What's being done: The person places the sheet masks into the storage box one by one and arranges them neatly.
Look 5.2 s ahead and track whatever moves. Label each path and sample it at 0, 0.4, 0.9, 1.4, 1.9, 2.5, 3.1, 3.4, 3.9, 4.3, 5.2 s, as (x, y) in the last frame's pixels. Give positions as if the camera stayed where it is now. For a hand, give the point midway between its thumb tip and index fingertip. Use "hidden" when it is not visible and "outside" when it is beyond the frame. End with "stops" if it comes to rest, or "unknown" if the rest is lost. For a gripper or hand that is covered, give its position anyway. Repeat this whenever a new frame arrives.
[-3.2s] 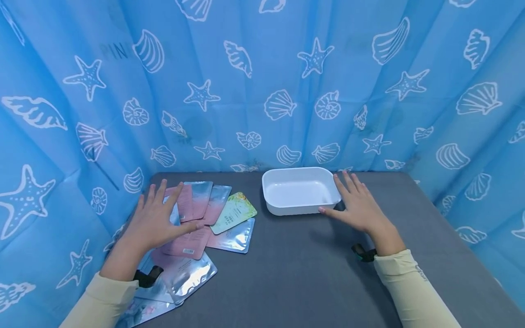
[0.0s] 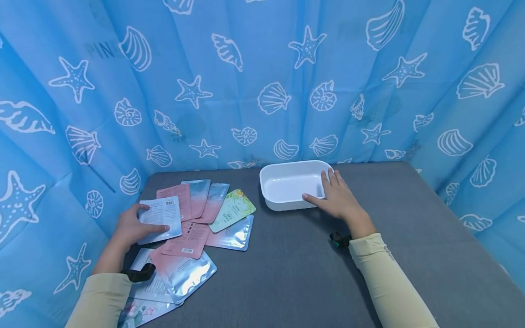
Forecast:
pale blue sheet mask packet: (160, 219) (165, 217) (180, 203) (209, 187) (245, 184) (256, 183) (271, 187) (272, 187) (280, 188) stops
left hand: (162, 217) (162, 213) (178, 198) (207, 180) (242, 174) (255, 176) (270, 190) (267, 191) (272, 198) (276, 200) (277, 201)

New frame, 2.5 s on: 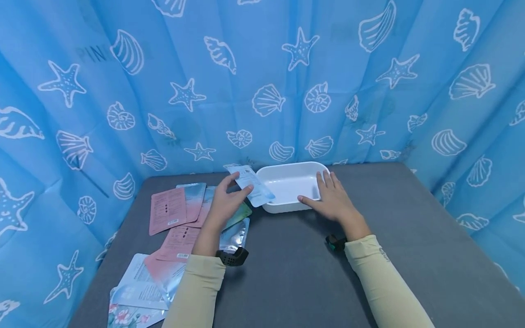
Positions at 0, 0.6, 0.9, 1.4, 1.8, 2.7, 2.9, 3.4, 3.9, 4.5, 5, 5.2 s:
pale blue sheet mask packet: (251, 185) (266, 189) (268, 189) (276, 190) (278, 191) (279, 190) (284, 192) stops
left hand: (250, 179) (266, 192) (263, 193) (268, 201) (272, 202) (273, 204) (274, 205) (271, 205) (250, 197) (194, 193) (169, 199) (166, 201)

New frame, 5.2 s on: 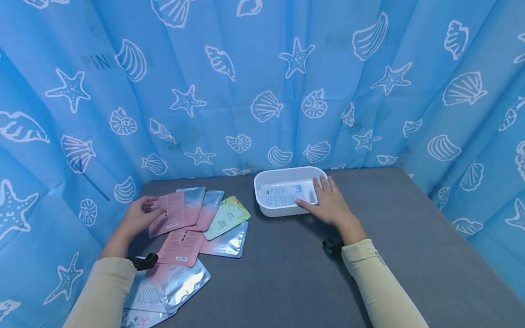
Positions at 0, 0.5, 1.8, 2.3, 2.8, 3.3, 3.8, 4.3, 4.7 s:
pink sheet mask packet: (167, 213) (167, 214) (165, 215) (171, 210) (182, 200) (204, 193) (227, 192) (242, 188) (248, 190)
left hand: (166, 204) (166, 206) (167, 209) (170, 202) (181, 190) (204, 185) (225, 183) (239, 181) (243, 182)

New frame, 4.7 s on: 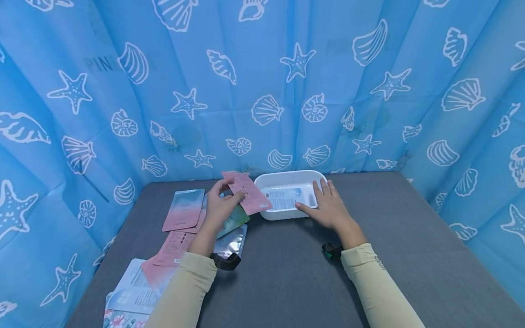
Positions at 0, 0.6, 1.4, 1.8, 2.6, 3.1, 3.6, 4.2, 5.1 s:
pink sheet mask packet: (248, 192) (254, 194) (267, 195) (260, 193) (275, 197) (278, 197) (284, 198) stops
left hand: (243, 185) (252, 192) (262, 201) (257, 198) (263, 205) (267, 211) (266, 213) (245, 207) (195, 194)

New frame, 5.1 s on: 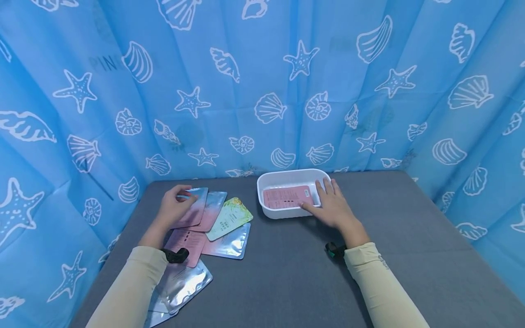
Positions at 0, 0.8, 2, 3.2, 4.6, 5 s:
left hand: (198, 192) (190, 202) stops

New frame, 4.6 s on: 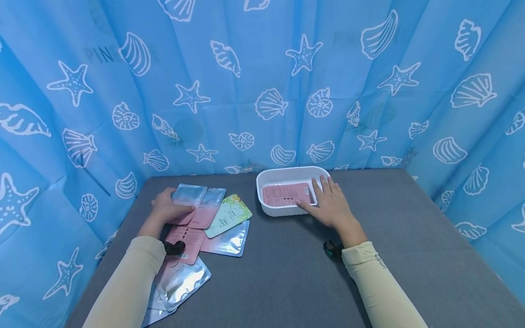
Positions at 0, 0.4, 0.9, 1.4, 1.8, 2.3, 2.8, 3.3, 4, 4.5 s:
blue-pink gradient sheet mask packet: (185, 204) (183, 205) (185, 208) (195, 205) (200, 196) (221, 192) (241, 189) (246, 188) (271, 190) (274, 190)
left hand: (189, 198) (188, 200) (185, 203) (188, 199) (194, 188) (215, 182) (234, 180) (240, 182) (256, 189) (253, 188)

